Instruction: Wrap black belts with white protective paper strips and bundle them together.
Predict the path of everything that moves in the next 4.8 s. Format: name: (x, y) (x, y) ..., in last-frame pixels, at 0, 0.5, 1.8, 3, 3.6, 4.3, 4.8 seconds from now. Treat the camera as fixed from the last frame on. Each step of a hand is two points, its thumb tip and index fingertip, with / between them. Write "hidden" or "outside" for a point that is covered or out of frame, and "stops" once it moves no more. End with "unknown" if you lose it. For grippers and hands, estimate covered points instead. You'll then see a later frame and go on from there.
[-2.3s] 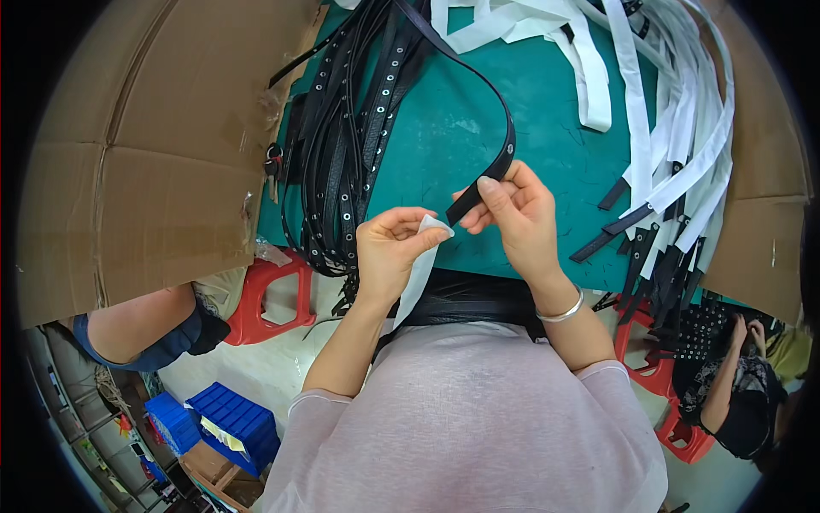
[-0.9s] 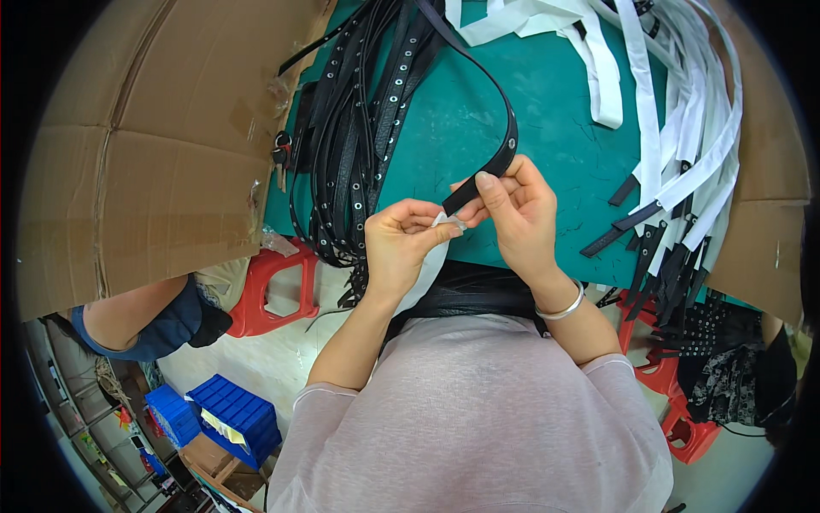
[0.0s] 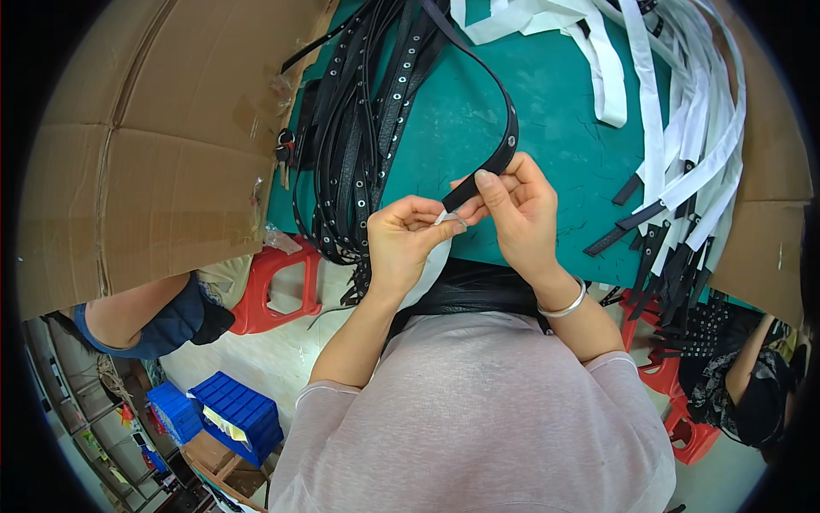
black eyelet belt: (495, 80) (470, 78) (411, 78) (477, 91) (438, 155) (467, 194) (491, 186)
white paper sleeve: (430, 269) (431, 264) (380, 273) (376, 298) (385, 281) (385, 289) (397, 282)
left hand: (454, 224)/(442, 211) (446, 214)/(440, 208) (382, 180)/(392, 194) (400, 268)/(410, 282) (402, 224)/(431, 254) (404, 243)/(431, 268) (435, 231)/(459, 260)
right hand: (482, 172)/(478, 172) (470, 192)/(473, 191) (400, 175)/(392, 175) (460, 129)/(456, 129) (445, 191)/(423, 182) (483, 131)/(460, 128) (518, 153)/(508, 139)

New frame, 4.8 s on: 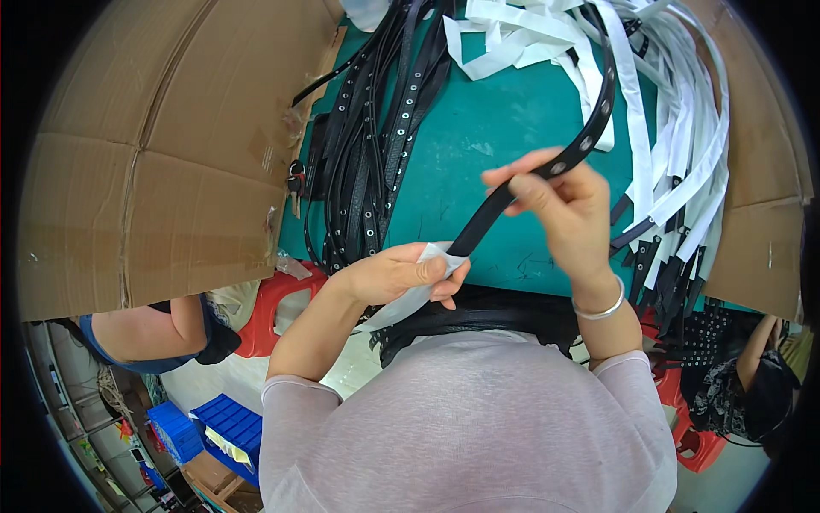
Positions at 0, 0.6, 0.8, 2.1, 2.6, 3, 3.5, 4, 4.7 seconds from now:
black eyelet belt: (487, 215) (515, 179) (507, 54) hidden hidden hidden hidden hidden hidden
white paper sleeve: (405, 303) (425, 288) (440, 207) hidden hidden hidden hidden hidden hidden
black eyelet belt: hidden hidden hidden (491, 127) (511, 127) (485, 156) (482, 137) (508, 153) (527, 145)
white paper sleeve: hidden (501, 58) (501, 58) (511, 82) (510, 80) (411, 35) (321, 346) (455, 300) (459, 296)
left hand: (439, 256)/(461, 282) (488, 214)/(500, 243) (499, 82)/(515, 109) (459, 55)/(426, 56) (464, 73)/(444, 56) (277, 53)/(283, 47) (266, 307)/(272, 289) (486, 258)/(482, 251) (495, 267)/(466, 255)
right hand: (509, 186)/(501, 174) (505, 191)/(475, 178) (452, 223)/(424, 213) (484, 168)/(473, 187) (548, 166)/(554, 155) (549, 183)/(566, 158) (543, 243)/(535, 239) (542, 286)/(535, 285) (529, 232)/(527, 226)

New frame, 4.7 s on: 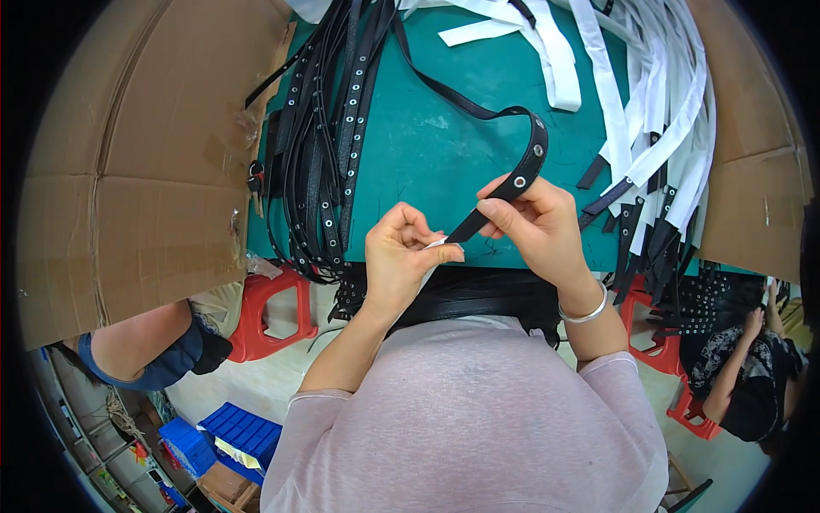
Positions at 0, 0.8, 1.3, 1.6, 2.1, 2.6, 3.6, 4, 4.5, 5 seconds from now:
black eyelet belt: (474, 110) (471, 109) (446, 89) (409, 99) (405, 121) (417, 128) (390, 170) (391, 179) (423, 176) (450, 217)
white paper sleeve: (420, 280) (425, 287) (386, 301) (361, 321) (342, 322) (352, 301) (339, 308) (336, 302) (349, 301) (336, 314)
left hand: (456, 244)/(422, 235) (456, 249)/(429, 245) (414, 242)/(392, 244) (374, 261)/(357, 267) (353, 262)/(340, 270) (373, 298)/(393, 275) (358, 284)/(376, 296) (365, 259)/(381, 273) (392, 267)/(401, 278) (416, 277)/(417, 274)
right hand: (482, 202)/(481, 196) (467, 214)/(469, 205) (425, 198)/(415, 202) (395, 204)/(383, 207) (364, 209)/(356, 215) (380, 183)/(369, 184) (378, 169)/(370, 171) (378, 188)/(364, 184) (427, 121)/(403, 117) (443, 152)/(420, 140)

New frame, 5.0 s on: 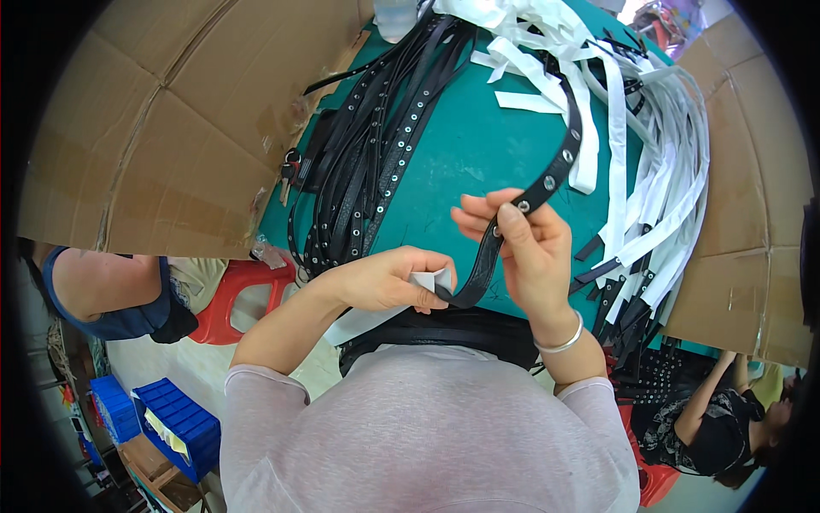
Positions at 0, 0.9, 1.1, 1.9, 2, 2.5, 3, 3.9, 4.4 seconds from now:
black eyelet belt: (487, 256) (511, 215) (531, 215) (544, 270) (597, 264) hidden hidden hidden hidden
white paper sleeve: (365, 317) (395, 304) (396, 303) (687, 177) (695, 163) hidden hidden hidden hidden
black eyelet belt: hidden hidden hidden hidden hidden hidden hidden (469, 98) (534, 124)
white paper sleeve: (529, 103) (529, 103) (529, 103) (529, 103) (529, 103) (490, 79) (249, 260) (402, 297) (418, 303)
left hand: (446, 300)/(441, 299) (466, 231)/(496, 237) (506, 270)/(509, 235) (448, 118)/(444, 105) (469, 118)/(467, 103) (445, 107)/(442, 101) unknown
right hand: (513, 205)/(493, 190) (545, 186)/(513, 166) (560, 174)/(535, 163) (726, 66)/(730, 57) (720, 51)/(724, 46) (547, 145)/(545, 137) (370, 134)/(388, 132) (489, 173)/(492, 185) (543, 187)/(526, 186)

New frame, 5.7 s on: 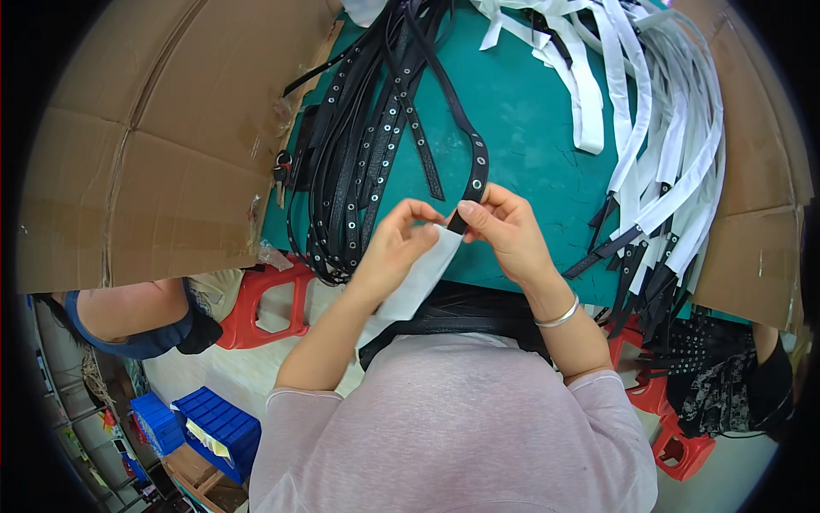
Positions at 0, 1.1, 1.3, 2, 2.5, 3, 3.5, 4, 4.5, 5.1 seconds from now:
black eyelet belt: (455, 103) (387, 113) (419, 113) (379, 144) (389, 149) (428, 147) (412, 165) (415, 208) (426, 168) (474, 112)
white paper sleeve: (416, 285) (334, 324) (336, 320) (331, 331) (342, 312) (344, 299) (351, 300) (355, 299) (347, 278) (372, 253)
left hand: (434, 231)/(435, 229) (349, 266)/(363, 293) (353, 264)/(372, 291) (364, 264)/(368, 283) (378, 259)/(377, 267) (381, 274)/(381, 268) (389, 270)/(387, 267) (401, 281)/(398, 274) (405, 243)/(431, 223) (436, 204)/(433, 221)
right hand: (459, 205)/(452, 206) (369, 198)/(366, 201) (382, 186)/(376, 185) (368, 211)/(360, 214) (400, 177)/(389, 182) (410, 188)/(408, 184) (405, 192)/(396, 187) (414, 194)/(400, 190) (432, 155)/(426, 136) (530, 59)/(497, 52)

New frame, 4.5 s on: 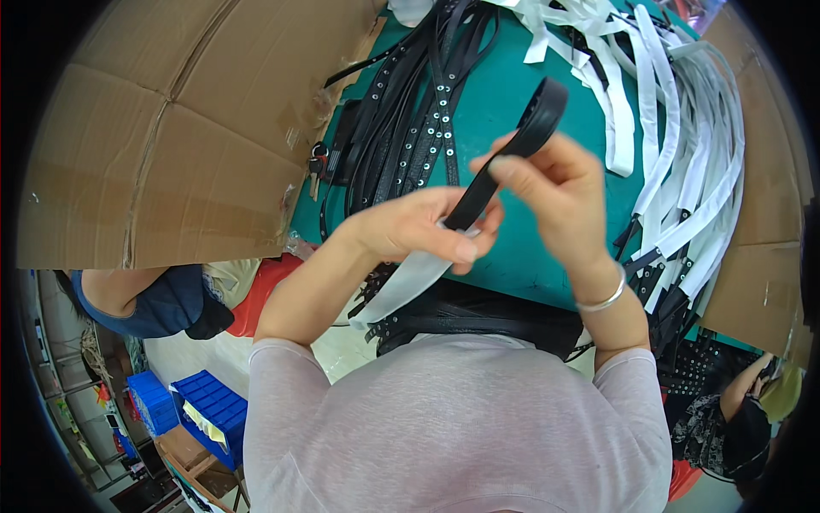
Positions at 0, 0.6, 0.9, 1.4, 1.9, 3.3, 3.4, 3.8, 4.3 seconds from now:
black eyelet belt: (487, 182) (535, 135) (592, 84) (612, 80) outside hidden hidden hidden hidden
white paper sleeve: (407, 282) (432, 260) (462, 249) (497, 219) (511, 150) hidden hidden hidden hidden
black eyelet belt: (443, 103) (443, 103) (443, 103) (443, 103) (443, 103) (443, 103) (443, 103) (460, 88) (611, 117)
white paper sleeve: hidden hidden hidden hidden hidden (330, 205) (296, 280) (355, 323) (439, 289)
left hand: (465, 252)/(481, 234) (496, 218)/(484, 232) (531, 203)/(515, 220) (583, 141)/(568, 167) (582, 13)/(594, 30) (145, 330)/(148, 311) (114, 436)/(110, 418) (372, 259)/(383, 251) (486, 235)/(483, 221)
right hand: (496, 171)/(490, 151) (589, 93)/(557, 79) (642, 26)/(627, 25) (630, 45)/(603, 38) (508, 167)/(497, 137) (446, 189)/(460, 168) (445, 181)/(463, 158) (478, 185)/(475, 180) (547, 185)/(537, 176)

